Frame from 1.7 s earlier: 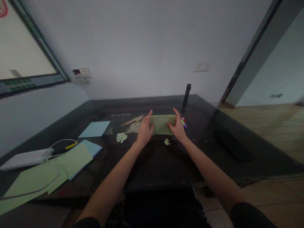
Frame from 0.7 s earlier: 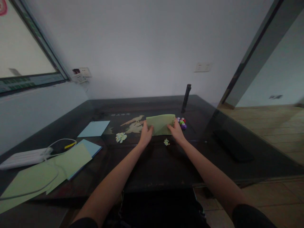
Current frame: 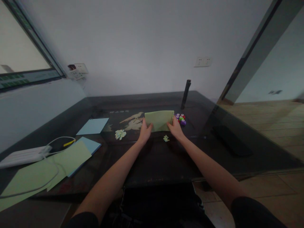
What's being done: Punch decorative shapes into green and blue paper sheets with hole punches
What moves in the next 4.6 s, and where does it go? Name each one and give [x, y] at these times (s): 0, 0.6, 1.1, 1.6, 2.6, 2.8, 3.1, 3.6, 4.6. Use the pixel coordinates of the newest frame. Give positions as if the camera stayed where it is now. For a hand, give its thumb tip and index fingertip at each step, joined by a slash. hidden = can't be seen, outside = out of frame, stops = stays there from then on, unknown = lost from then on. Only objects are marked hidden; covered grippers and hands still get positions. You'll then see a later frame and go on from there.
green paper sheet with punched edges: [159, 121] [155, 124] [152, 137] [149, 141] [148, 144] stops
bunch of small colorful hole punches: [181, 119] [181, 119] [181, 119] [181, 119] [171, 118] [167, 118] [163, 119] [153, 120] [153, 120]
left hand: [152, 123]/[150, 116] [147, 122]/[146, 117] [149, 123]/[153, 121] [150, 127]/[153, 127] [153, 130]/[155, 127] [158, 128]/[159, 122] [164, 126]/[162, 112] [149, 126]/[151, 114] [151, 115]/[152, 116]
right hand: [168, 123]/[167, 115] [164, 126]/[162, 119] [159, 135]/[156, 130] [162, 125]/[163, 128] [169, 114]/[169, 112] [166, 115]/[166, 112] [161, 114]/[161, 114] [154, 116]/[154, 113] [156, 124]/[154, 117]

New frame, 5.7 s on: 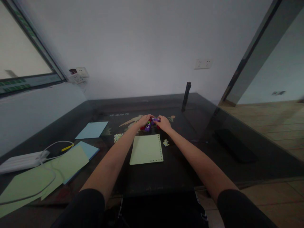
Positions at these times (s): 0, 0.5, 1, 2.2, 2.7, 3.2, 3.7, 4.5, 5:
left hand: [150, 115]/[154, 118] [148, 116]/[150, 116] [144, 125]/[145, 125] [148, 120]/[148, 119] [152, 119]/[153, 118] [150, 119]/[152, 117] [147, 129]/[152, 126] [134, 136]/[137, 135] [136, 137]/[139, 136]
right hand: [154, 121]/[157, 120] [160, 119]/[160, 116] [160, 117]/[159, 117] [156, 119]/[157, 117] unknown

